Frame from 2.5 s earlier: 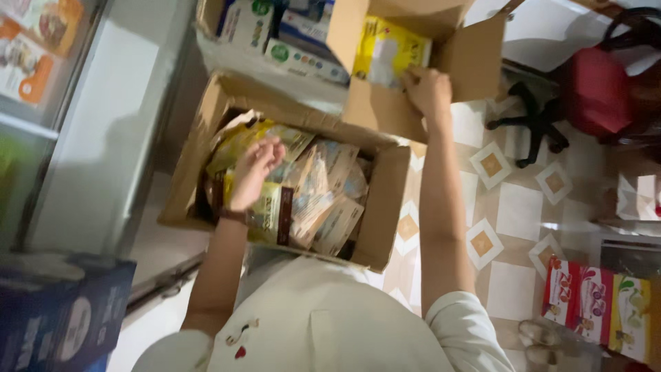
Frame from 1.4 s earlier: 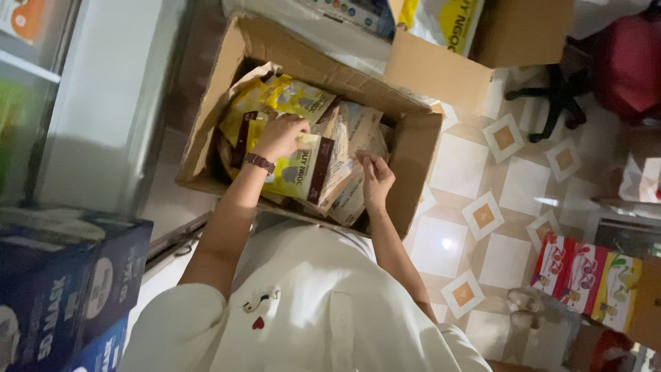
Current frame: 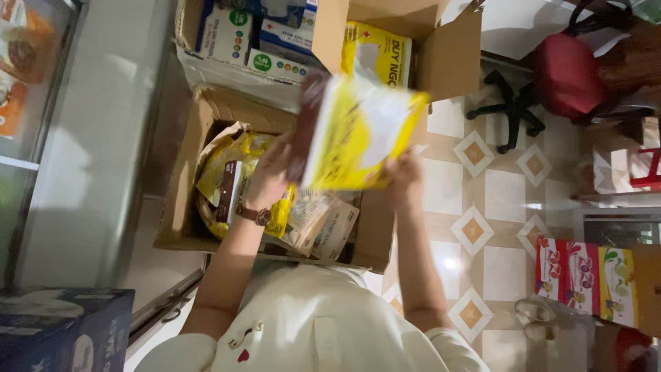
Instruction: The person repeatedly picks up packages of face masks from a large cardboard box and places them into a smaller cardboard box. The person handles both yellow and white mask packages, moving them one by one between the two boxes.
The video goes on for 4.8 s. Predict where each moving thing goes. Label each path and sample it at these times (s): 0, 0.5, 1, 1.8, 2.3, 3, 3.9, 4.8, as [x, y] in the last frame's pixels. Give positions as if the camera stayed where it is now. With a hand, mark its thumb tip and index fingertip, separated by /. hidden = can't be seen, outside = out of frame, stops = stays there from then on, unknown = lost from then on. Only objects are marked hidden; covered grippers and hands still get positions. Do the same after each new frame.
yellow Duy Ngoc mask package: [356, 134] [403, 43] [387, 50] [382, 52] [382, 52] [382, 52] hidden hidden
yellow Duy Ngoc mask package: [246, 194] [246, 194] [246, 194] [261, 197] [256, 193] [278, 171] [412, 80] [384, 50]
left hand: [286, 150]/[300, 137] [298, 169]/[309, 154] [294, 168]/[305, 158] [262, 161]/[259, 152] [289, 202]/[284, 161] [255, 168]/[259, 128] [297, 148]/[305, 131] [297, 174]/[304, 166]
right hand: [387, 159]/[392, 144] [431, 60]/[438, 42] [411, 64]/[418, 54] [379, 102]/[376, 91] [331, 186]/[328, 180] [335, 185]/[322, 170] [432, 113]/[441, 96] [406, 58]/[415, 54]

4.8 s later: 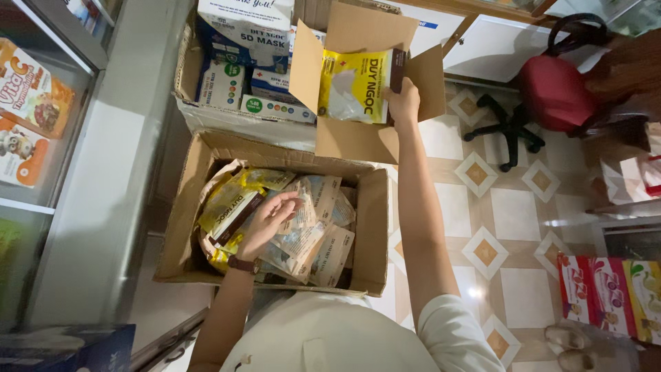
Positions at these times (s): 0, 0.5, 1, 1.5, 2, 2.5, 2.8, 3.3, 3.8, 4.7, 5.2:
yellow Duy Ngoc mask package: [359, 87] [356, 85] [338, 84] [338, 84] [338, 84] [338, 84] [338, 84] [338, 84] hidden hidden hidden
yellow Duy Ngoc mask package: [271, 179] [271, 179] [271, 179] [269, 175] [286, 170] [276, 173] [300, 159] [383, 85] [363, 89] [364, 88] [373, 79]
left hand: [290, 204]/[298, 196] [292, 203]/[299, 194] [242, 183]/[242, 173] [263, 196]/[265, 186] [270, 185]/[274, 176] [252, 191]/[248, 181] [275, 202]/[274, 192] [295, 210]/[300, 198] [291, 212]/[297, 203] [296, 186]/[302, 180] [316, 107]/[315, 80]
right hand: [386, 90]/[394, 86] [357, 107]/[362, 85] [367, 117]/[368, 104] [311, 219]/[305, 213] [310, 221]/[306, 214] [304, 225]/[305, 207] [334, 190]/[340, 171] [414, 84]/[421, 68] [395, 87]/[404, 76] [338, 93]/[341, 67] [471, 112]/[477, 97]

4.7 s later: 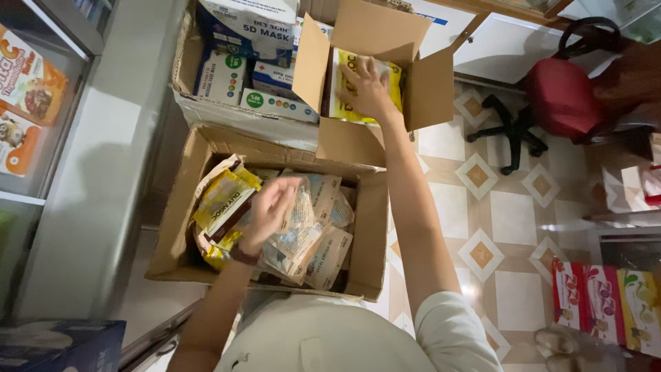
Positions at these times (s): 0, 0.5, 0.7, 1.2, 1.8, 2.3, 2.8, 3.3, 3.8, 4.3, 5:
small white and blue Thank you mask box: [369, 89] [368, 87] [367, 91] [364, 93] [370, 91] [367, 93] [357, 73] [269, 62] [248, 54] [247, 52] [243, 98]
left hand: [293, 187]/[299, 180] [315, 106]/[315, 78] [335, 128]/[343, 103] [322, 143]/[345, 109] [337, 97]/[334, 42] [351, 52]/[343, 48] [325, 64]/[321, 40] [239, 43]/[235, 21] [224, 41]/[217, 20] [209, 34]/[197, 13] [262, 187]/[259, 173]
right hand: [339, 91]/[343, 65] [474, 118]/[480, 102] [428, 111]/[420, 89] [421, 94]/[399, 92] [396, 122]/[407, 97] [394, 120]/[412, 98] [386, 101]/[400, 67] [298, 91]/[307, 67] [284, 81]/[301, 59] [295, 71]/[315, 55] [323, 153]/[324, 138]

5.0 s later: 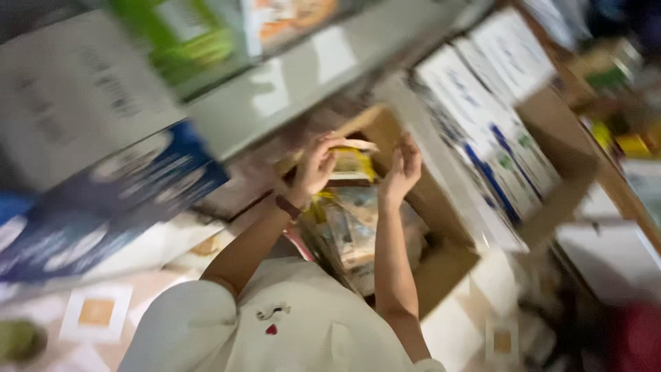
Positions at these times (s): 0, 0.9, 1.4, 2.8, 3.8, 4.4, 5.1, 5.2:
small white and blue Thank you mask box: [77, 109] [342, 101] [229, 106] [375, 201] [368, 208] [370, 214] stops
left hand: [336, 151]/[340, 138] [290, 165]/[274, 155] [198, 189]/[214, 172] [342, 188]/[342, 159] [331, 227]/[354, 200] [368, 199]/[377, 169] [375, 210]/[381, 159] [373, 216]/[380, 159]
right hand: [398, 150]/[405, 137] [385, 135]/[382, 119] [312, 185]/[337, 132] [407, 227]/[425, 222] [359, 261]/[376, 233] [344, 267]/[355, 237] [346, 263]/[367, 254] [364, 263]/[388, 261]

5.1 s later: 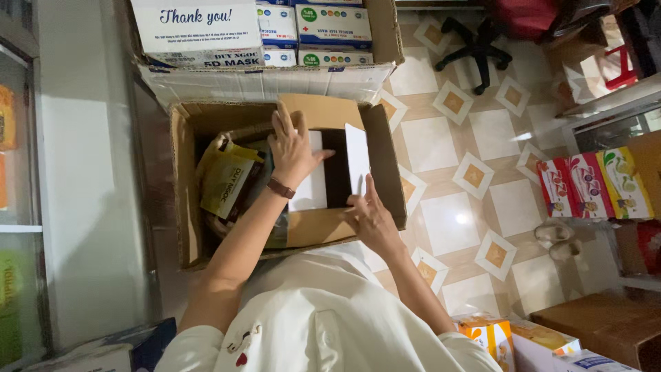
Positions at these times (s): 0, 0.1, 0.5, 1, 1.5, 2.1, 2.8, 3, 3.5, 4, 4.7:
small white and blue Thank you mask box: [322, 170] [322, 168] [322, 163] [328, 163] [369, 102] outside [321, 4] [326, 35] stops
beige and white mask package: [281, 160] [281, 160] [281, 160] [281, 160] [281, 160] [281, 160] [281, 160] [281, 160] [281, 160] [281, 160] [293, 156]
left hand: [331, 155]/[298, 110] [334, 161]/[298, 111] [260, 141]/[246, 106] [266, 177]/[259, 151] [269, 124]/[282, 104] outside [248, 16]/[238, 3] [252, 15]/outside [236, 123]/[227, 111] [260, 184]/[230, 147] [288, 176]/[291, 158]
right hand: [344, 216]/[354, 194] [358, 203]/[374, 184] [391, 192]/[390, 183] [394, 190]/[395, 185] [464, 156]/[457, 152] [415, 24]/[412, 24] [404, 44]/[394, 48] [417, 46]/[407, 48] [350, 137]/[348, 133] [347, 146]/[343, 144] [347, 153]/[343, 153]

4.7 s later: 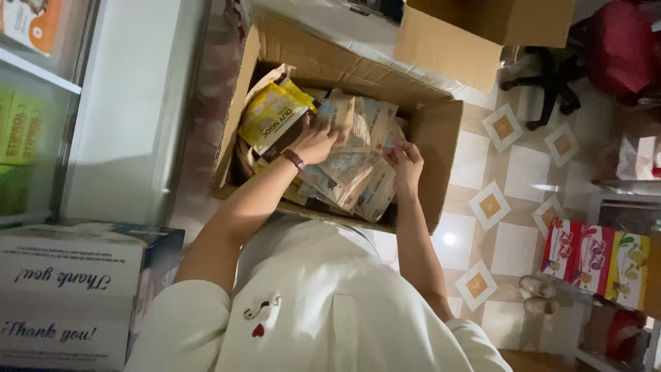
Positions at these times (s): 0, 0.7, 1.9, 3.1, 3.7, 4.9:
beige and white mask package: [346, 126] [365, 132] outside outside stops
beige and white mask package: hidden [337, 120] [337, 120] [337, 120] [336, 129] [351, 151]
left hand: [330, 143]/[341, 127] [332, 117]/[342, 121] [319, 86]/[326, 90] [335, 115]/[332, 102] [326, 153]/[328, 107] [333, 133]/[340, 130]
right hand: [399, 146]/[396, 144] [402, 146]/[424, 112] outside outside [413, 149]/[413, 141] [438, 156]/[397, 137]

